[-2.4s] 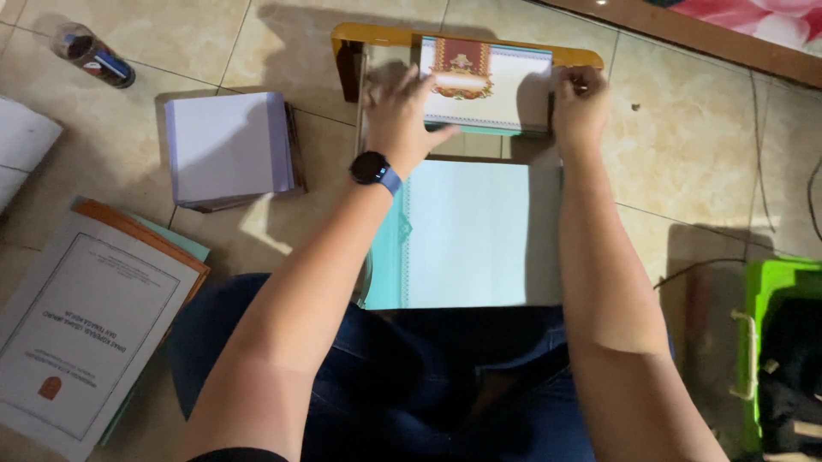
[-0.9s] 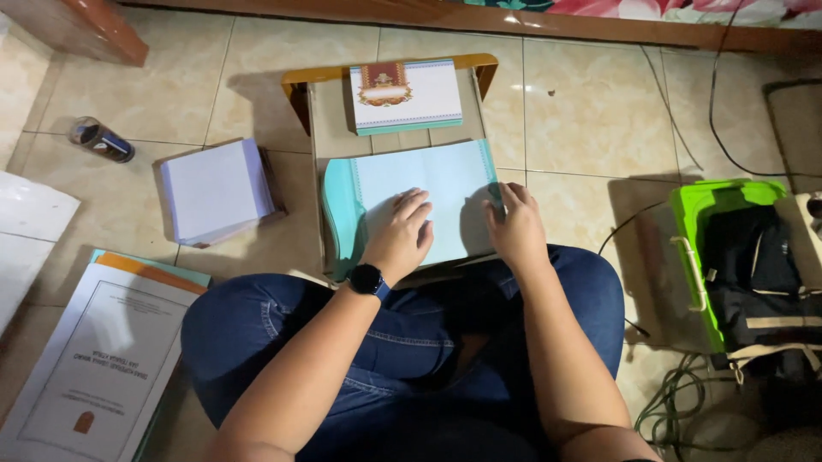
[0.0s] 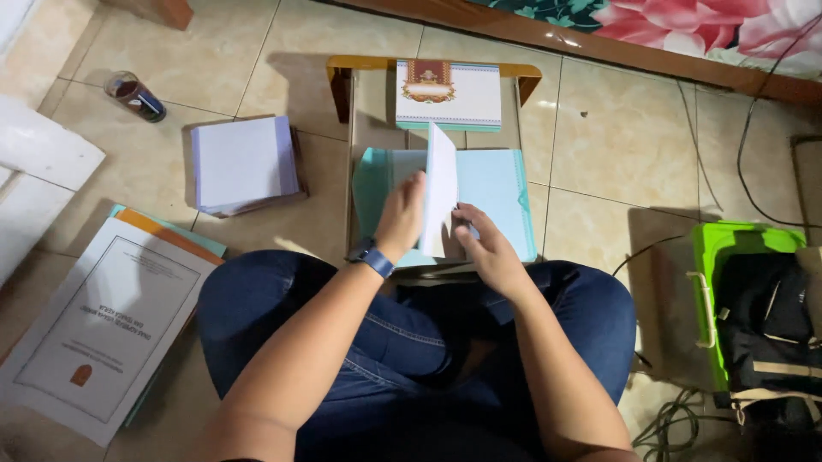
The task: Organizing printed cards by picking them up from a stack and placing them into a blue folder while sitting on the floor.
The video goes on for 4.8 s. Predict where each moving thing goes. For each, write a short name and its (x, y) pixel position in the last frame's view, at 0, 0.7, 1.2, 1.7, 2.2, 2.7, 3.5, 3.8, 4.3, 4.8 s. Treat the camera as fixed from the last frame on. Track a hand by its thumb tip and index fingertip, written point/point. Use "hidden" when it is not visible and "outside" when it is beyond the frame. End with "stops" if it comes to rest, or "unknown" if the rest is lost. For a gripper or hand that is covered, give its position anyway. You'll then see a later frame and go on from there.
white and teal invitation card with maroon ornament: (437, 193) (419, 204) (423, 204) (427, 204) (427, 201) (424, 200) (427, 202) (425, 201) (428, 200) (429, 195)
left hand: (422, 174)/(430, 190) (441, 205)/(444, 176) (441, 203)/(439, 169) (438, 199)/(435, 166) (430, 193)/(419, 159) (428, 196)/(420, 163) (425, 194)/(418, 161) (421, 193)/(416, 158) (420, 193)/(416, 159) (425, 188)/(456, 145)
right hand: (458, 232)/(453, 213) (463, 236)/(460, 214) (460, 221)/(464, 185) (455, 200)/(455, 166) (446, 182)/(444, 145) (436, 191)/(439, 154) (435, 179)/(449, 143) (440, 209)/(449, 167) (465, 228)/(474, 212) (462, 231)/(466, 210)

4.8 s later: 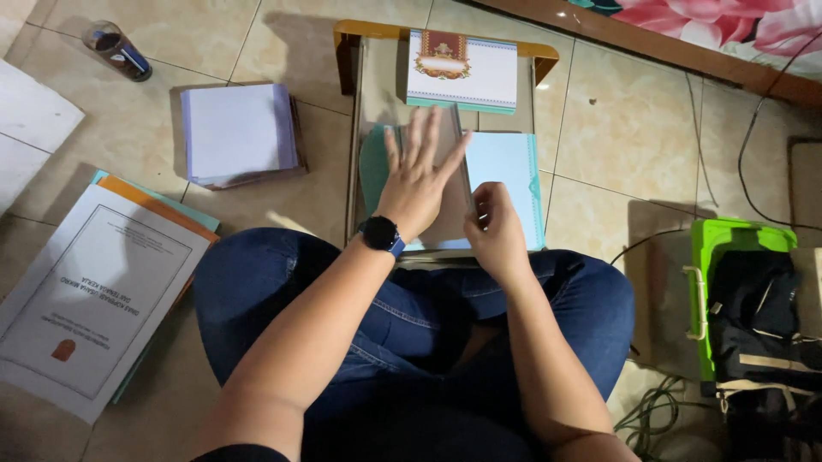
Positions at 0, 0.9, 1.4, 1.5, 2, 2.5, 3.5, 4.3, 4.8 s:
left hand: (433, 172)/(469, 129) (415, 166)/(382, 110) (454, 194)/(456, 163) (458, 197)/(459, 171) (453, 185)/(449, 152) (442, 183)/(438, 149) stops
right hand: (469, 218)/(475, 197) (480, 205)/(490, 183) (476, 213)/(485, 186) (476, 213)/(484, 185) (475, 214)/(464, 208) (460, 186)/(448, 152) (462, 208)/(450, 173) (457, 179)/(446, 140) (462, 200)/(453, 161)

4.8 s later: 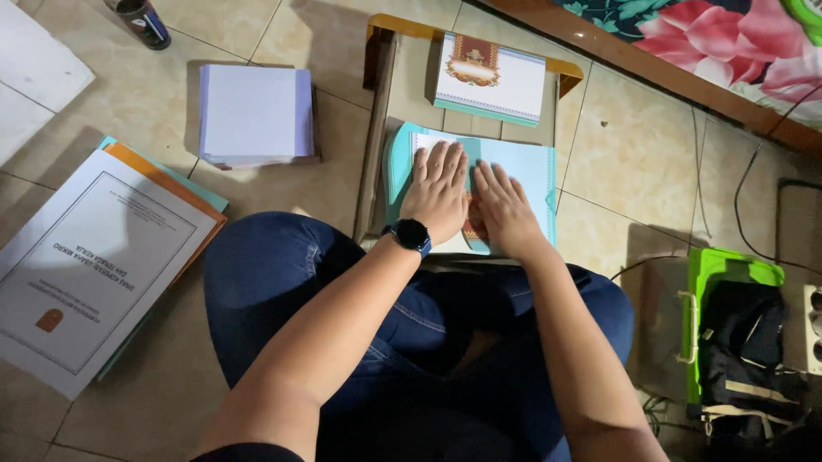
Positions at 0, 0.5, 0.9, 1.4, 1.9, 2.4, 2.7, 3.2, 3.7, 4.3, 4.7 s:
white and teal invitation card with maroon ornament: (448, 194) (443, 195) (450, 197) (451, 192) (516, 211) (538, 148) (523, 78) (516, 79) (506, 75) (507, 68) (507, 81)
left hand: (463, 191)/(465, 154) (464, 190)/(466, 154) (465, 194)/(467, 159) (471, 268)/(490, 223) (515, 214)/(522, 215) (497, 107)/(494, 115) (472, 62)/(462, 4) (464, 122)/(457, 58) (464, 110)/(463, 70) (465, 106)/(463, 69) (483, 112)/(491, 87)
right hand: (479, 207)/(475, 168) (482, 215)/(477, 176) (482, 260)/(485, 210) (562, 212)/(540, 189) (558, 229)/(559, 199) (576, 159)/(581, 153) (569, 82)/(574, 91) (563, 90)/(571, 73) (551, 82)/(559, 69) (545, 122)/(551, 96) (592, 155)/(599, 140)

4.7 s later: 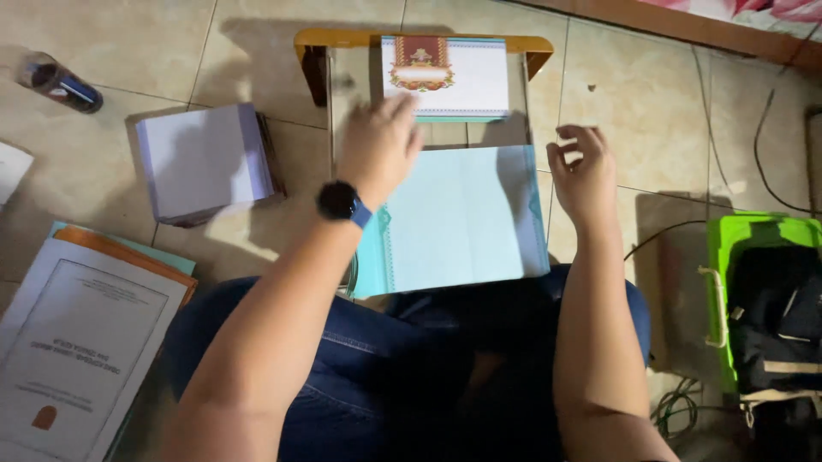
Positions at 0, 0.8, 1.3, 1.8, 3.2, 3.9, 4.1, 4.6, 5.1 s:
white and teal invitation card with maroon ornament: (450, 218) (446, 212) (449, 216) (443, 218) (449, 213) (418, 226) (416, 221) (409, 215) (413, 210)
left hand: (415, 128)/(417, 99) (459, 251)/(465, 211) (460, 248)/(455, 212) (461, 249)/(458, 214) (455, 223)/(448, 211) (416, 191)/(415, 163) (445, 223)/(457, 191) (436, 219)/(432, 179) (435, 222)/(432, 182)
right hand: (550, 151)/(556, 132) (517, 219)/(536, 201) (533, 225)/(541, 200) (529, 228)/(539, 201) (551, 244)/(547, 213) (456, 268)/(450, 255) (465, 258)/(454, 243) (457, 239)/(445, 199) (451, 216)/(439, 176)

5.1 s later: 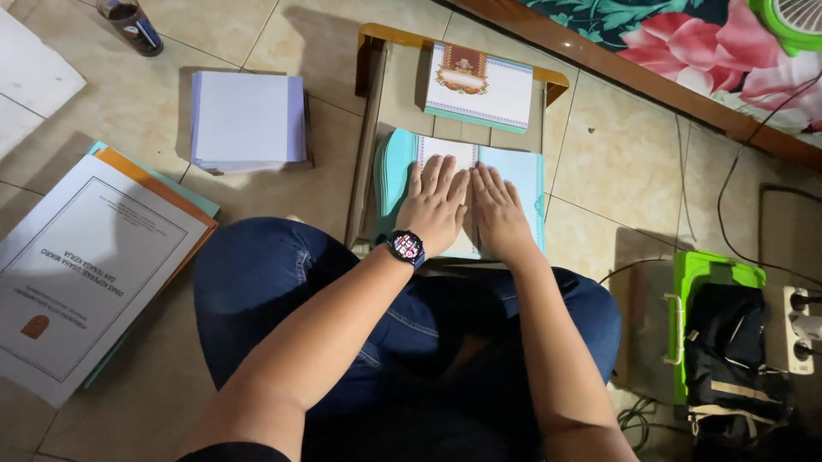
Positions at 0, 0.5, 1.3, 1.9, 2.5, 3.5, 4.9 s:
left hand: (465, 206)/(467, 173) (464, 205)/(466, 173) (464, 206)/(468, 173) (456, 202)/(460, 166) (455, 198)/(462, 159) (436, 190)/(425, 125) (453, 202)/(452, 165)
right hand: (477, 207)/(472, 170) (477, 179)/(473, 143) (478, 216)/(472, 180) (476, 244)/(481, 205) (479, 239)/(471, 224) (490, 226)/(504, 208) (476, 187)/(462, 151)

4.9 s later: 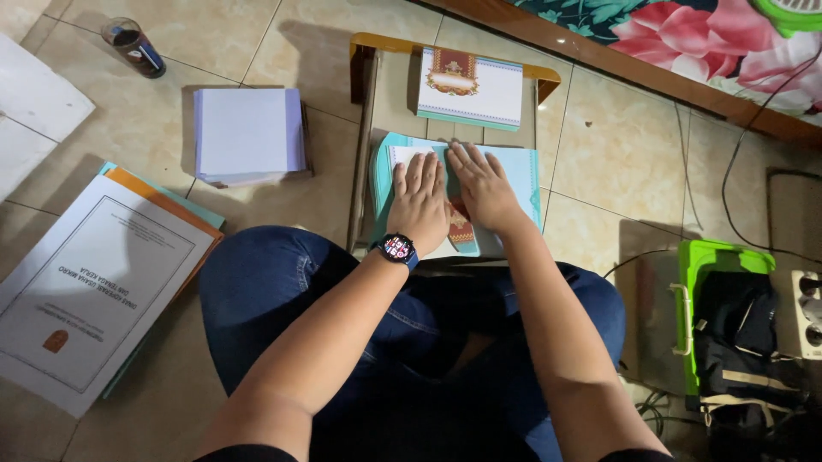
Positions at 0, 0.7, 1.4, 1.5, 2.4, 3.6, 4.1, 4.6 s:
white and teal invitation card with maroon ornament: (432, 200) (431, 201) (430, 200) (429, 199) (426, 197) (514, 221) (508, 92) (478, 84)
left hand: (443, 200)/(440, 163) (441, 197)/(438, 161) (441, 197)/(437, 159) (441, 198)/(437, 159) (441, 197)/(437, 159) (495, 234)/(514, 224) (463, 56)/(454, 47) (435, 75)/(427, 23)
right hand: (466, 184)/(450, 150) (459, 190)/(445, 154) (457, 185)/(445, 152) (455, 204)/(451, 164) (456, 201)/(455, 163) (523, 225)/(561, 181) (552, 126)/(557, 112) (525, 108)/(533, 81)

